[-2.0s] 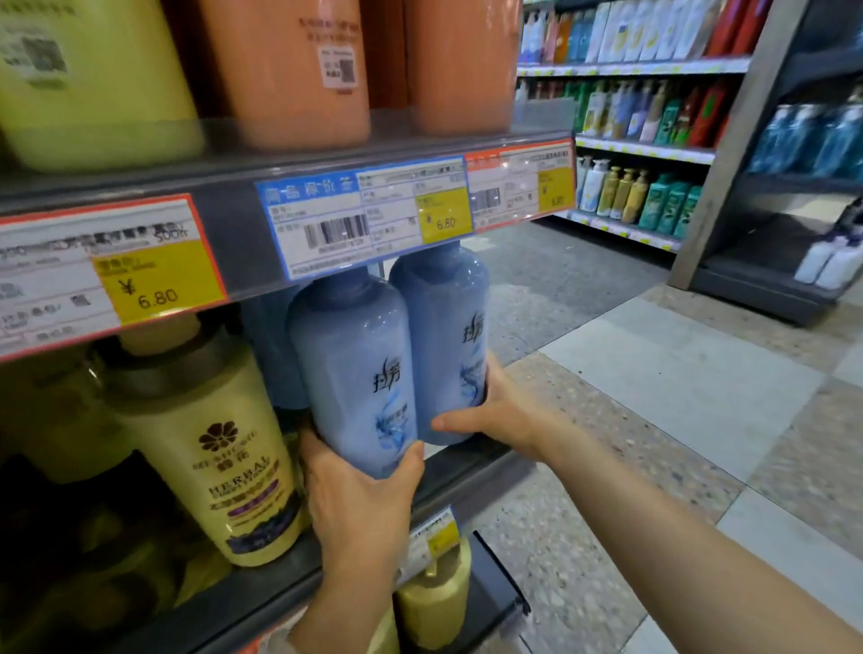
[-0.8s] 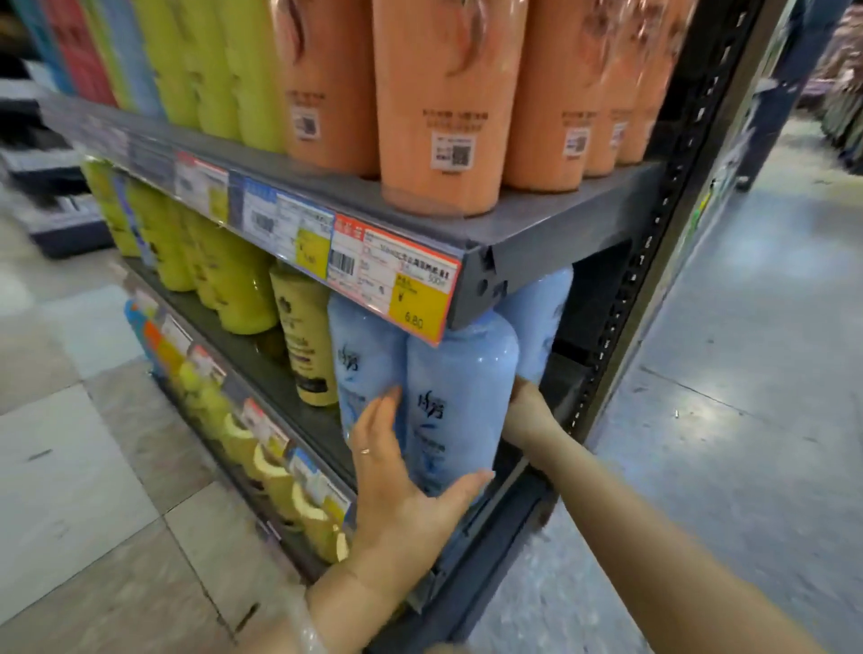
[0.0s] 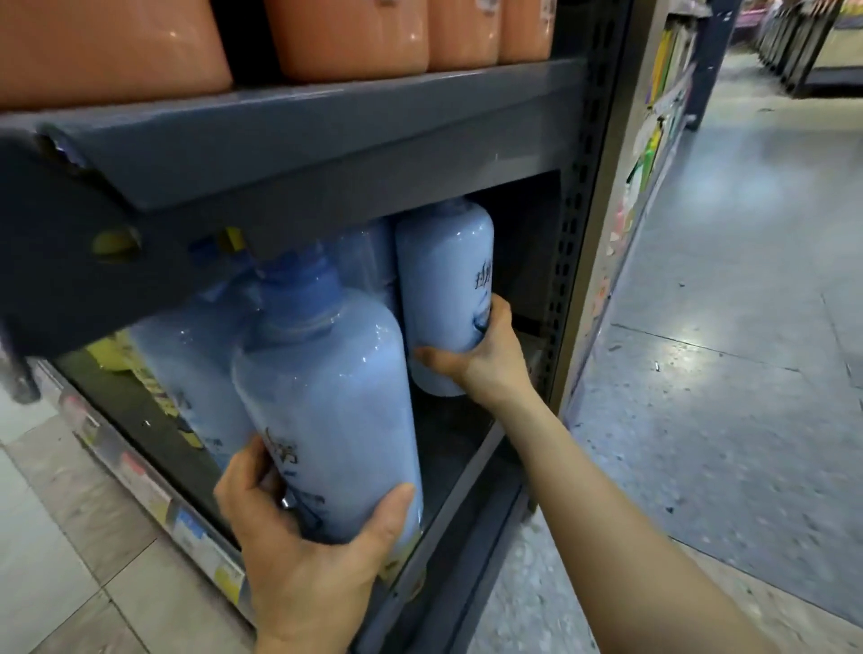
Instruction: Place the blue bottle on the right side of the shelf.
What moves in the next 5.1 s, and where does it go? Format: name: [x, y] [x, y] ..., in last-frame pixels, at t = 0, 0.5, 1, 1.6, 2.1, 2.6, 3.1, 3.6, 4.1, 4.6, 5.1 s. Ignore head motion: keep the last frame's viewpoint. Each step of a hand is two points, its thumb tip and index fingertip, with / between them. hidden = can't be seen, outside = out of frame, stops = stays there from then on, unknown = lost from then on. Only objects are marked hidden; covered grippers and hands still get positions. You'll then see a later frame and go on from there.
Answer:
light blue pump bottle with black logo: [330, 411] [333, 411] [335, 415] [338, 417] [348, 418] [351, 420] [354, 423] [355, 407] [346, 402] [331, 406] [324, 412]
light blue pump bottle with black logo: [445, 290] [444, 314] [420, 327] [419, 319] [468, 296] [470, 294] [472, 293] [477, 287] [514, 270] stops
light blue pump bottle with black logo: [364, 263] [364, 263] [364, 263] [364, 263] [364, 263] [364, 263] [364, 263] [364, 263] [364, 263] [365, 273] [393, 319]
left hand: [434, 509]/[290, 420] [431, 512]/[298, 415] [432, 511]/[290, 414] [440, 511]/[304, 405] [425, 504]/[319, 400] [427, 504]/[313, 398] [428, 513]/[302, 403] [407, 491]/[285, 412] [401, 469]/[286, 421] [394, 467]/[279, 423] [395, 474]/[280, 426]
right hand: [415, 350]/[471, 290] [407, 384]/[466, 313] [446, 349]/[439, 328] [417, 412]/[425, 333] [456, 357]/[479, 301] [457, 347]/[483, 296] [455, 347]/[491, 301] [454, 348]/[488, 302] [380, 378]/[411, 304] [342, 336]/[383, 299] [384, 403]/[406, 324]

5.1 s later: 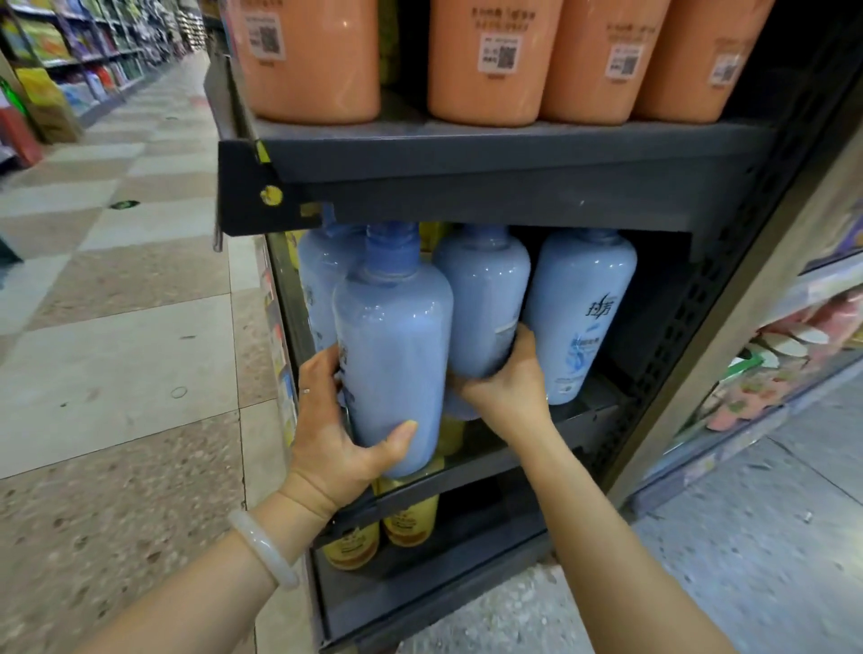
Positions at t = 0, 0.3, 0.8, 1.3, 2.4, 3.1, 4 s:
light blue pump bottle with black logo: [480, 310] [494, 332] [501, 329] [508, 316] [492, 322] stops
right hand: [438, 370]/[488, 319] [465, 400]/[510, 335] [473, 396]/[522, 339] [445, 376]/[524, 335] [442, 404]/[525, 339] [437, 390]/[512, 336] [443, 406]/[501, 358]

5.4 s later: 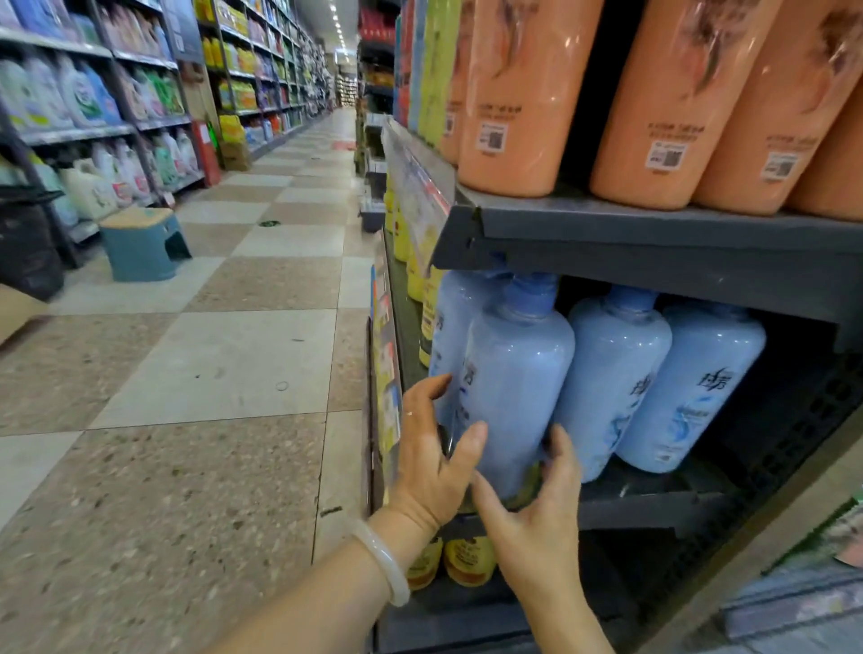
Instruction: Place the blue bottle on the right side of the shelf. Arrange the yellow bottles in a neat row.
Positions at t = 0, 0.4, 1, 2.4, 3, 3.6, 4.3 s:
light blue pump bottle with black logo: [512, 391] [516, 390] [456, 368] stops
yellow pump bottle with wheat label: hidden hidden [426, 229] [426, 229] [426, 229] [442, 228] [441, 250]
left hand: [481, 418]/[453, 375] [453, 390]/[436, 357] [432, 349]/[429, 297] [399, 300]/[387, 309] [397, 256]/[403, 239] [431, 260]/[436, 243] [411, 279]/[442, 254]
right hand: [458, 473]/[537, 416] [436, 462]/[518, 415] [343, 417]/[390, 403] [404, 260]/[463, 250] [408, 266]/[452, 259] [404, 291]/[450, 277] [415, 290]/[456, 280]

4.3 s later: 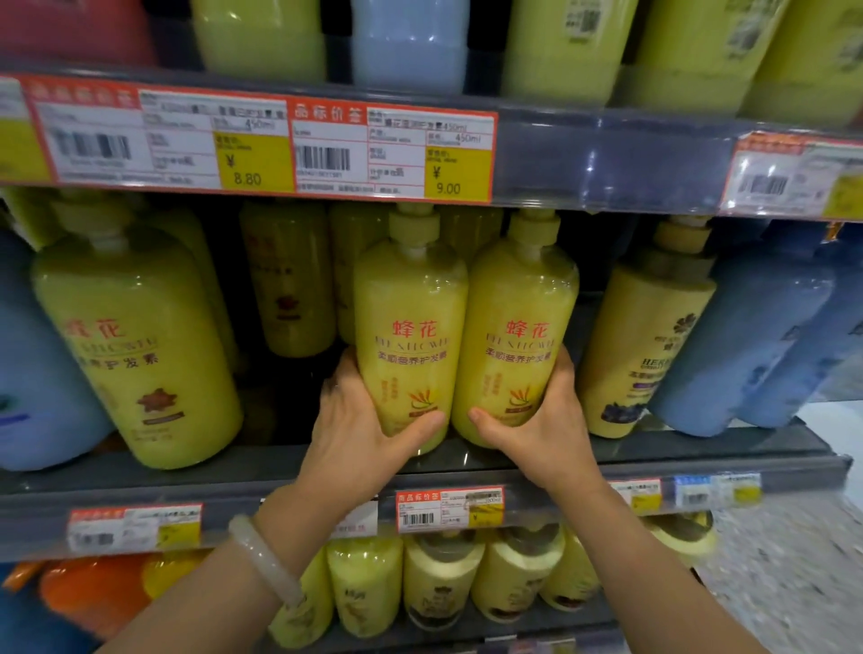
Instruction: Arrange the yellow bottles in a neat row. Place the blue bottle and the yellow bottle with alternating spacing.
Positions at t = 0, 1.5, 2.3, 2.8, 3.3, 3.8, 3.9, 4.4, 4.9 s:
yellow pump bottle with wheat label: [410, 330] [391, 370] stops
yellow pump bottle with red flower label: [138, 344] [298, 328] [285, 343] stops
pale blue pump bottle with red logo: [34, 371] [34, 371] [34, 371] [11, 320] [8, 326] [52, 324] [64, 326] [95, 337] [118, 349]
left hand: [443, 412]/[360, 345] [360, 391]/[260, 359] [158, 419]/[42, 404] [101, 375]/outside [30, 399]/outside [91, 404]/[35, 376] [112, 410]/[63, 374] [139, 429]/[69, 384] outside
right hand: [464, 416]/[533, 332] [476, 395]/[554, 336] [261, 480]/[277, 387] [54, 388]/[101, 343] outside/[4, 363] outside/[77, 336] outside/[83, 328] [16, 417]/[105, 329] [50, 420]/[137, 331]

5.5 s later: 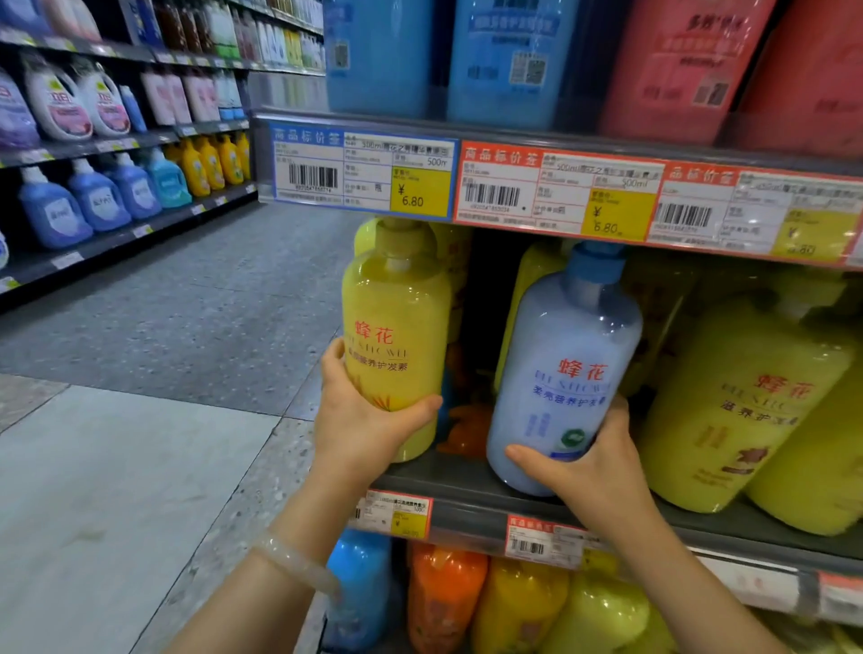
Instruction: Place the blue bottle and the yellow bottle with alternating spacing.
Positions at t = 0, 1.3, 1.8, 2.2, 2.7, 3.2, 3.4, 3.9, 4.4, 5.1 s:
pale blue pump bottle with red logo: [562, 378] [576, 390] [670, 401] [544, 390] [379, 376] [345, 367] [370, 358] [419, 359] [409, 357] [409, 351]
yellow pump bottle with wheat label: [395, 337] [413, 355] [522, 342] [523, 348] [523, 356] [516, 353] [536, 362] [589, 378] [582, 376] [573, 378]
left hand: [439, 397]/[355, 328] [460, 419]/[385, 337] [542, 379]/[478, 321] unknown
right hand: [501, 453]/[568, 384] [517, 472]/[578, 391] [627, 525]/[623, 445] unknown

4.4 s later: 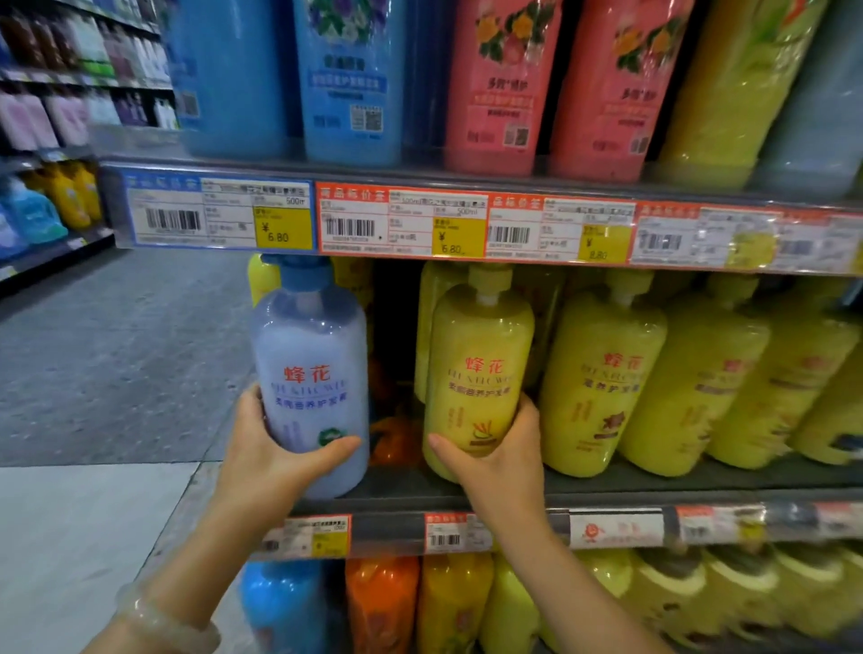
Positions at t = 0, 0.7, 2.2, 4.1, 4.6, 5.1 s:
pale blue pump bottle with red logo: [311, 380] [312, 374] [326, 362] [274, 368] [277, 367] [294, 360]
yellow pump bottle with brown back label: [264, 281] [264, 281] [264, 281] [264, 281] [308, 321] [312, 325]
left hand: [357, 447]/[301, 384] [364, 450]/[296, 378] [363, 447]/[305, 375] [252, 440]/[238, 321] [274, 367]/[312, 313] [263, 376]/[306, 326]
right hand: [421, 442]/[499, 389] [413, 444]/[491, 388] [406, 441]/[490, 389] [378, 438]/[479, 392] [226, 441]/[372, 387] [253, 406]/[378, 398]

